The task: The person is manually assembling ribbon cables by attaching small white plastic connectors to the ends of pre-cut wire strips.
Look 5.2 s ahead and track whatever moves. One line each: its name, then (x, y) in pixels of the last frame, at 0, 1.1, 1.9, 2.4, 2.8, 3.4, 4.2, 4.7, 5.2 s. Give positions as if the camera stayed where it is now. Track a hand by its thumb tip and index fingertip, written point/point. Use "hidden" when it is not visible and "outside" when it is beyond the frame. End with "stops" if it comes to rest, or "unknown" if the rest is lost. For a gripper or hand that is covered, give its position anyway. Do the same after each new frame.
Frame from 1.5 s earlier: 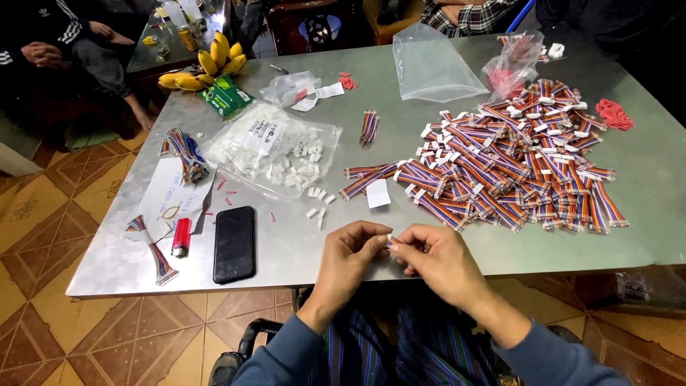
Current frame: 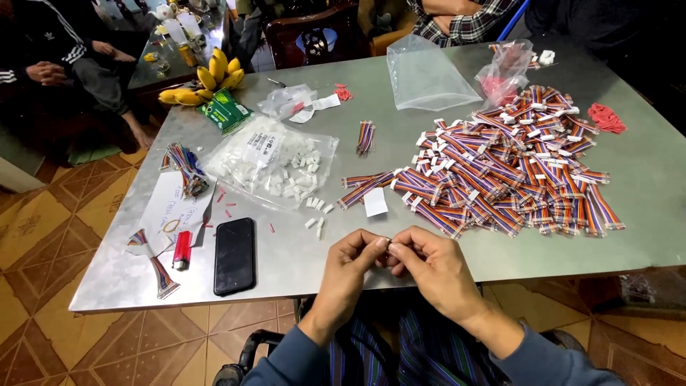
striped ribbon cable: (392, 249) (394, 249) (412, 266) (410, 271) (405, 275) (407, 272) (416, 259) (454, 181) hidden
small white plastic connector: (387, 242) hidden (394, 235) (394, 241) (390, 245) (390, 244) (406, 230) (441, 171) hidden
striped ribbon cable: (358, 194) (358, 194) (358, 194) (358, 194) (358, 194) (358, 194) (368, 182) (378, 211) (418, 240)
left hand: (385, 241)/(388, 253) (381, 236)/(382, 251) (381, 238)/(388, 227) (391, 247)/(397, 244) (389, 246)/(390, 240) (385, 245)/(388, 239) (340, 201)/(343, 196) (375, 237)/(368, 217) (401, 265)/(401, 259)
right hand: (391, 248)/(386, 257) (387, 254)/(394, 267) (396, 249)/(402, 263) (397, 255)/(401, 270) (392, 258)/(391, 266) (394, 259)/(406, 277) (407, 245)/(415, 257) (439, 189)/(446, 171) (396, 240)/(407, 255)

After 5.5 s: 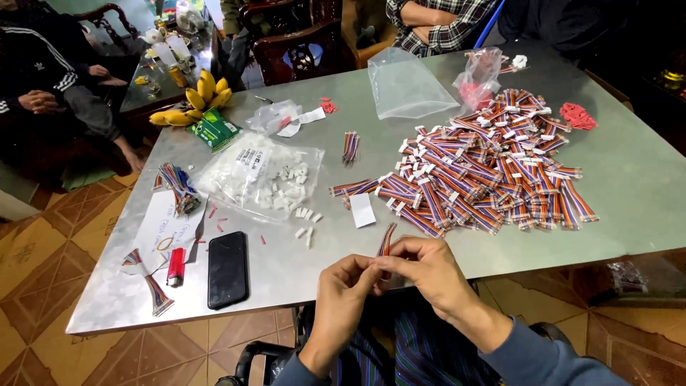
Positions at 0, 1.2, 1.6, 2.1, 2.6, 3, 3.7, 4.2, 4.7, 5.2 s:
striped ribbon cable: (385, 249) (384, 282) (395, 294) (376, 260) (385, 248) (386, 246) (381, 249) (383, 251) stops
small white plastic connector: hidden hidden hidden hidden hidden (357, 245) (372, 245) (374, 248) (378, 252) (376, 253)
left hand: (382, 263)/(385, 271) (381, 258)/(378, 254) (386, 265)/(380, 268) (369, 251)/(363, 269) (306, 241)/(302, 245) (360, 247)/(360, 243) (369, 243)/(374, 236) (372, 244)/(377, 239) (376, 254)/(380, 244) (373, 251)/(378, 246)
right hand: (376, 259)/(380, 267) (374, 265)/(386, 277) (381, 276)/(399, 284) (375, 262)/(375, 274) (383, 248)/(387, 260) (386, 246)/(394, 260) (383, 250)/(382, 261) (384, 251)/(387, 264) (390, 257)/(391, 267) (382, 256)/(383, 267)

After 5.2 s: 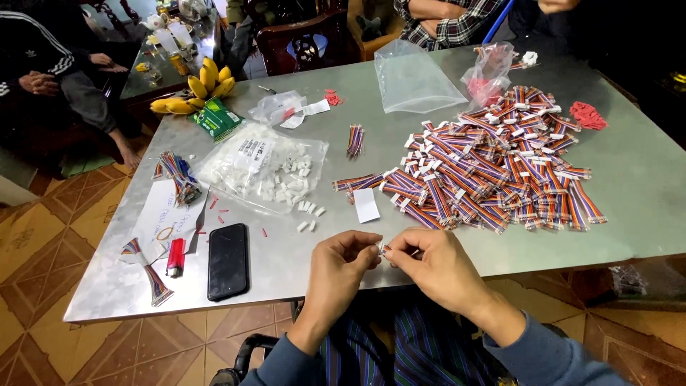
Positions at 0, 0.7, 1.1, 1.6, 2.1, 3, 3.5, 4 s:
left hand: (377, 246)/(383, 241) (376, 248)/(380, 237) (379, 250)/(382, 239) (378, 249)/(381, 240) (379, 249)/(382, 240) (379, 242)/(383, 253) (374, 238)/(377, 255) (371, 236)/(375, 251)

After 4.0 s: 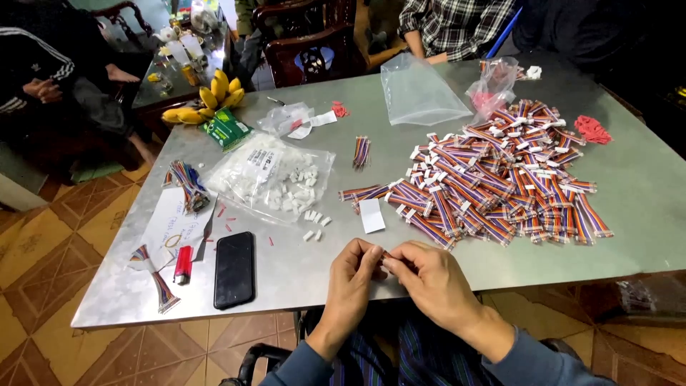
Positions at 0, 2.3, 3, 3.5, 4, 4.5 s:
striped ribbon cable: (361, 193) (365, 237) (404, 253) (393, 253) (399, 274) (403, 298)
left hand: (378, 246)/(381, 261) (363, 253)/(354, 248) (388, 281)/(386, 273) (390, 271)/(391, 274) (401, 290)/(398, 294) (395, 267)/(390, 271)

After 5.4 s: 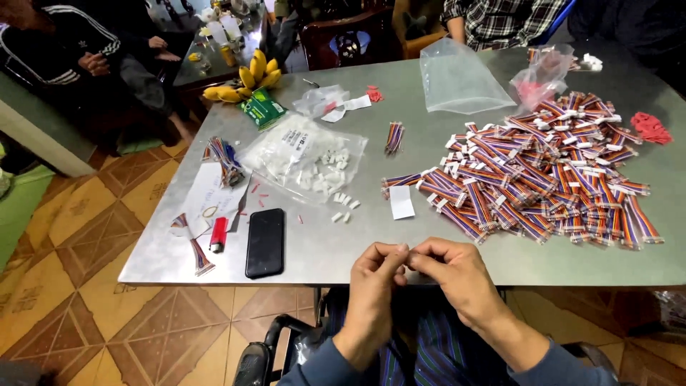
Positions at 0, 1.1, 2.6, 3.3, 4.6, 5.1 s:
striped ribbon cable: (411, 256) (425, 243) (426, 247) (429, 250) stops
left hand: (405, 247)/(398, 254) (409, 236)/(413, 232) (413, 239)/(418, 237) (415, 246)/(420, 241) stops
right hand: (408, 256)/(407, 264) (427, 244)/(422, 251) (427, 246)/(426, 261) (428, 250)/(433, 263) (427, 247)/(426, 255) (425, 258)/(426, 260)

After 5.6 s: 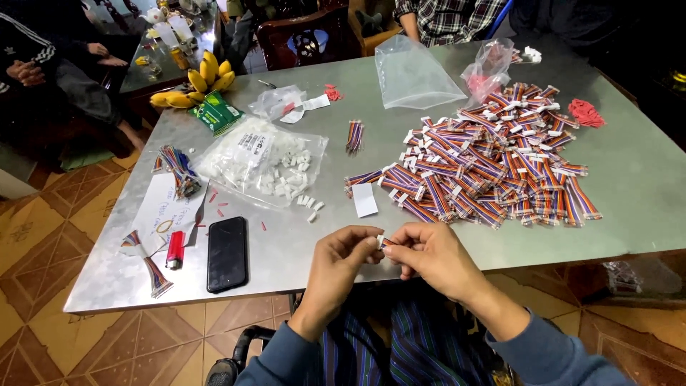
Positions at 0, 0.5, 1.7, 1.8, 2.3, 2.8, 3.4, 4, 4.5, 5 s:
striped ribbon cable: (390, 243) (384, 247) (381, 245) (385, 244) (416, 224) (415, 223) (405, 194) hidden hidden hidden
small white plastic connector: (381, 240) (378, 242) hidden hidden (404, 215) (405, 214) hidden hidden hidden hidden
striped ribbon cable: (363, 178) (363, 178) (363, 178) (363, 178) (368, 173) (359, 174) (362, 185) (386, 231) (385, 272) (395, 286)
left hand: (379, 240)/(385, 236) (376, 239)/(382, 248) (374, 233)/(377, 249) (378, 233)/(380, 250) (350, 191)/(350, 180) (336, 188)/(339, 186) (360, 208)/(354, 192) (386, 256)/(371, 225) (375, 259)/(374, 248) (383, 255)/(376, 261)
right hand: (385, 251)/(387, 254) (381, 248)/(382, 256) (380, 247)/(387, 261) (382, 244)/(385, 260) (408, 225)/(406, 234) (411, 225)/(409, 231) (406, 210)/(400, 200) (374, 249)/(378, 257) (374, 256)/(385, 268) (378, 268)/(389, 277)

